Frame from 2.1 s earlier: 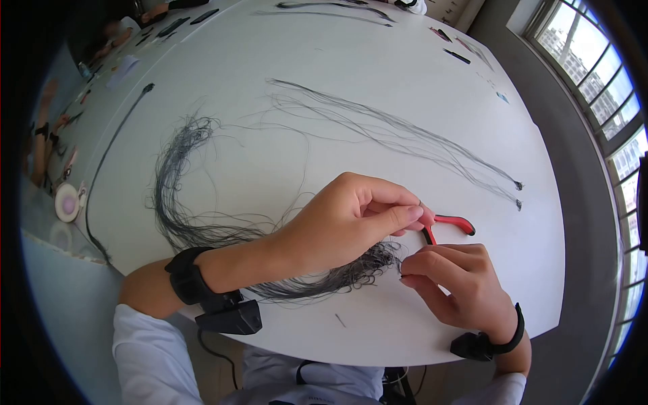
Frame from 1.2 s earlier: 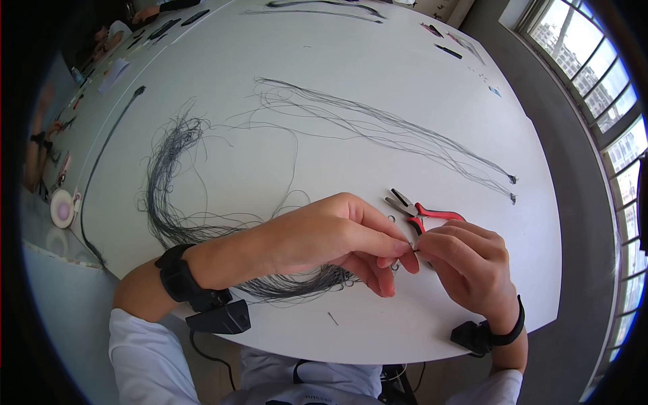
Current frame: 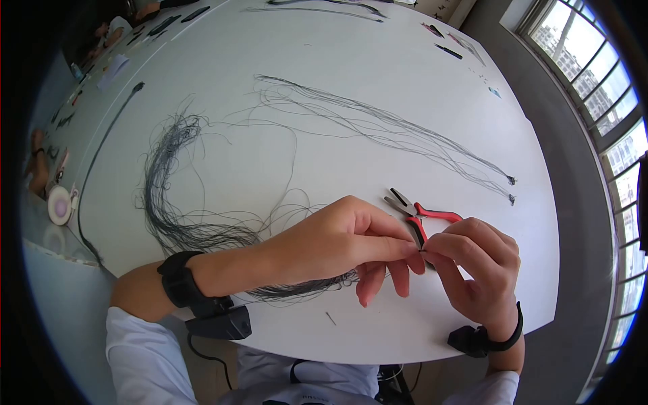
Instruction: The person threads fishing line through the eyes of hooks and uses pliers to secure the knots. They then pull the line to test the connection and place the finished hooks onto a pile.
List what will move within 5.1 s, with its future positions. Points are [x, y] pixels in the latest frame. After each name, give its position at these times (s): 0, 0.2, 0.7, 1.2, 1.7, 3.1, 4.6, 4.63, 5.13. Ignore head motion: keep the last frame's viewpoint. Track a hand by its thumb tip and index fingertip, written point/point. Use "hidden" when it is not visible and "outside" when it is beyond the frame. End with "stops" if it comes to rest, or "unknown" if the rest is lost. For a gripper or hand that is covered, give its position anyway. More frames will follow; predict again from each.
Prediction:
fishing hook with line: [422, 251] [420, 250] [414, 254] [412, 250] [417, 245] [416, 231] [396, 191] stops
left hand: [410, 247]/[415, 273] [406, 249]/[415, 268] [398, 264]/[407, 272] [398, 260]/[407, 268] [400, 254]/[405, 260] [397, 240]/[403, 245] [383, 199]/[399, 214] stops
right hand: [428, 252]/[435, 245] [425, 252]/[432, 244] [424, 257]/[427, 248] [425, 255]/[430, 247] [423, 242]/[435, 237] [434, 229]/[436, 225] [428, 227]/[437, 232] [428, 226]/[437, 232] [429, 221]/[437, 227]

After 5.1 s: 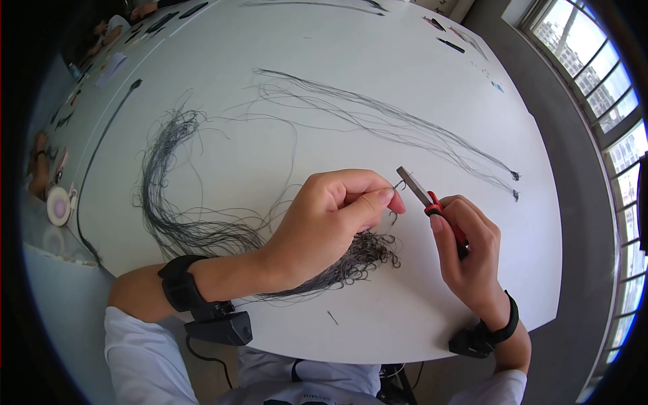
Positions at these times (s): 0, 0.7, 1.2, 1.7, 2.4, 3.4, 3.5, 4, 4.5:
fishing hook with line: [400, 184] [397, 185] [421, 221] [430, 230] [509, 168] [513, 194] [513, 194] hidden hidden
left hand: [388, 192]/[398, 212] [384, 195]/[392, 216] [402, 220]/[407, 250] [410, 228]/[418, 245] [291, 76]/[305, 86] [242, 75]/[245, 69] [247, 74]/[248, 66] [375, 201]/[378, 199] [390, 226]/[387, 222]
right hand: [433, 218]/[442, 224] [431, 219]/[440, 227] [432, 222]/[445, 223] [444, 237]/[435, 249] [515, 168]/[508, 168] [517, 191]/[517, 190] [517, 193]/[516, 192] [423, 218]/[419, 209] [415, 223]/[415, 218]

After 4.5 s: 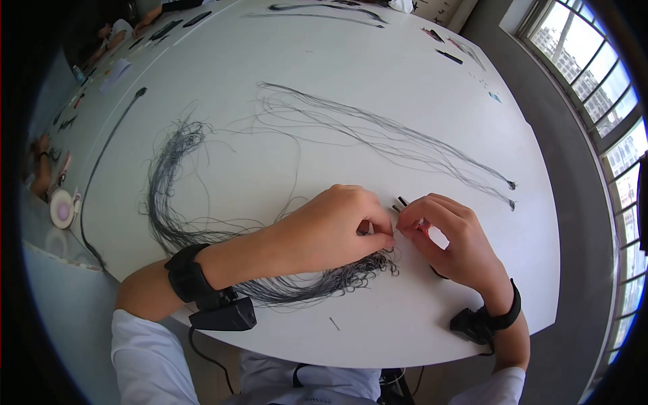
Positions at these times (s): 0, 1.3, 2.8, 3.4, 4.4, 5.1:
fishing hook with line: [392, 230] [375, 263] [400, 236] [475, 192] [474, 179] [402, 250]
left hand: [388, 237]/[386, 233] [372, 148]/[375, 178] [351, 99]/[364, 135] [399, 223]/[397, 253] [395, 220]/[400, 256] [404, 227]/[411, 248]
right hand: [412, 234]/[411, 229] [388, 278]/[386, 267] [411, 235]/[419, 232] [479, 191]/[476, 199] [479, 183]/[477, 186] [413, 264]/[414, 252]

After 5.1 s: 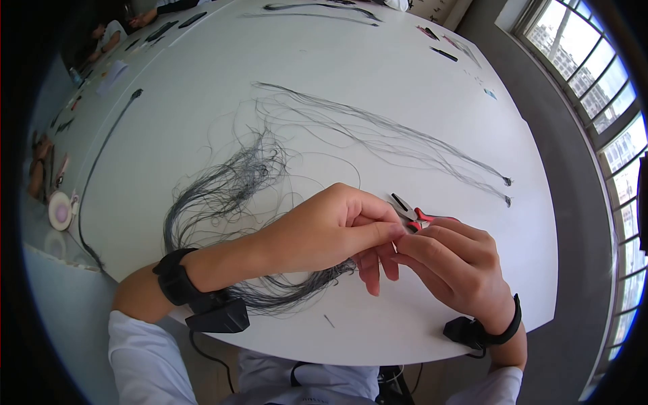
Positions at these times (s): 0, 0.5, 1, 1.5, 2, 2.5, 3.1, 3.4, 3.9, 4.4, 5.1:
red and black pliers: [417, 221] [417, 221] [417, 221] [417, 221] [417, 221] [417, 221] [418, 220] [429, 203] [420, 207] [423, 207] [418, 213]
fishing hook with line: [395, 246] [407, 254] [414, 241] [413, 231] [409, 225] [405, 225] [389, 196] [379, 181] [385, 185] [387, 185] [389, 189]
left hand: [396, 223]/[404, 244] [399, 252]/[400, 275] [402, 243]/[406, 269] [399, 233]/[410, 251] [394, 232]/[406, 244] [393, 239]/[401, 248] [380, 209]/[392, 224] [370, 191]/[385, 210] [376, 192]/[392, 212] [377, 197]/[391, 214] [373, 192]/[384, 215]
right hand: [407, 260]/[406, 247] [407, 258]/[415, 245] [421, 239]/[424, 239] [423, 228]/[427, 228] [418, 227]/[416, 222] [414, 225]/[413, 226] [423, 245]/[437, 236] [433, 223]/[440, 219] [419, 226]/[428, 221] [419, 220]/[429, 229] [419, 226]/[425, 226]

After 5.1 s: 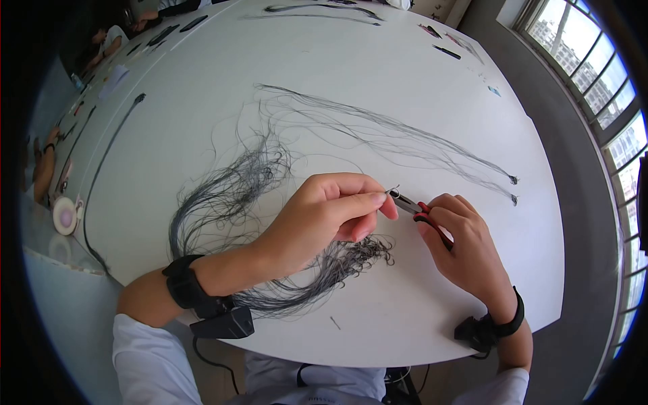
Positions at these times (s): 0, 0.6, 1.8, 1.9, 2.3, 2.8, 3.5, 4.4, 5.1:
red and black pliers: [423, 214] [415, 233] stops
thick bundle of hooked fishing lines: [248, 300] [248, 300] [248, 300] [248, 300] [248, 300] [248, 300] [216, 287] [215, 295] [208, 289]
fishing hook with line: [394, 190] [410, 232] [526, 190] [524, 192] [519, 201] hidden hidden hidden hidden
left hand: [378, 194]/[389, 217] [403, 228]/[408, 252] [273, 90]/[282, 99] [268, 91]/[277, 99] [255, 93]/[264, 93] [283, 114]/[287, 105] [255, 174]/[252, 170] [304, 176]/[318, 168] [224, 132]/[225, 120]
right hand: [425, 227]/[431, 227] [419, 239]/[417, 242] [522, 185]/[519, 184] [521, 188]/[518, 187] [518, 194]/[516, 193] [522, 177]/[522, 180] [471, 196]/[468, 198] [470, 198]/[465, 192] [468, 199]/[464, 192]

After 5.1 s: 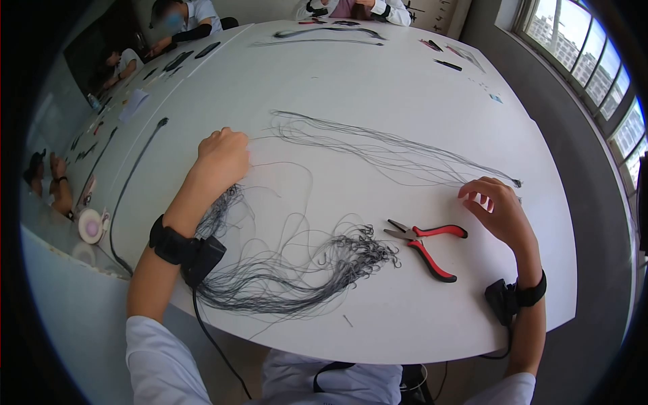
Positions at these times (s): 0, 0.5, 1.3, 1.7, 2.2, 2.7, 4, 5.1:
thick bundle of hooked fishing lines: [231, 294] [260, 299] [204, 241] [301, 274] [294, 278] [252, 233] [230, 239] [230, 239]
left hand: [245, 154]/[245, 144] [357, 222]/[361, 212] [347, 303]/[361, 254] [292, 280]/[315, 235] [273, 298]/[299, 254] [229, 233]/[248, 200] [366, 256]/[364, 254] [366, 263]/[362, 256]
right hand: [469, 204]/[465, 198] [453, 212]/[453, 208] [398, 278]/[391, 266] [391, 287]/[383, 276] [357, 274]/[359, 260] [358, 269]/[357, 261] [387, 266]/[384, 258] [397, 260]/[393, 254]

